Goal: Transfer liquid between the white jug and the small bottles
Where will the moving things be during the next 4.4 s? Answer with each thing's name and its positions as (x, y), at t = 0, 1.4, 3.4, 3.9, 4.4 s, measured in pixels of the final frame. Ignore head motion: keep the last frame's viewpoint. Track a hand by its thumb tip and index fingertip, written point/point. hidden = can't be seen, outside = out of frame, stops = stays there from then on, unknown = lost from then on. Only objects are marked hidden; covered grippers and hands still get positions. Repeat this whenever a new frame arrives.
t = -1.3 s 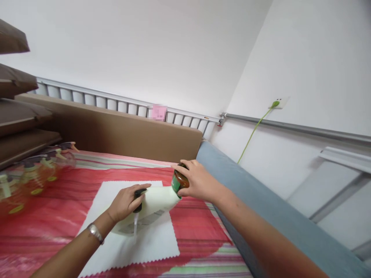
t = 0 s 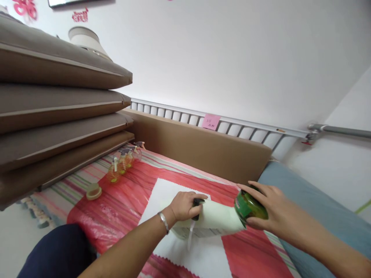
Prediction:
white jug with green spout: (213, 219) (176, 204) stops
small dark green bottle: (249, 205) (195, 240) (143, 213) (133, 198) (132, 196)
black pump cap with white tube: (196, 211) (157, 186) (128, 193) (134, 182) (133, 181)
left hand: (201, 207)/(208, 198) (159, 179)/(165, 176) (140, 197)/(141, 194) (141, 188)/(137, 188) (121, 195)/(120, 188)
right hand: (249, 215)/(237, 187) (211, 237)/(203, 226) (183, 255)/(168, 247) unknown

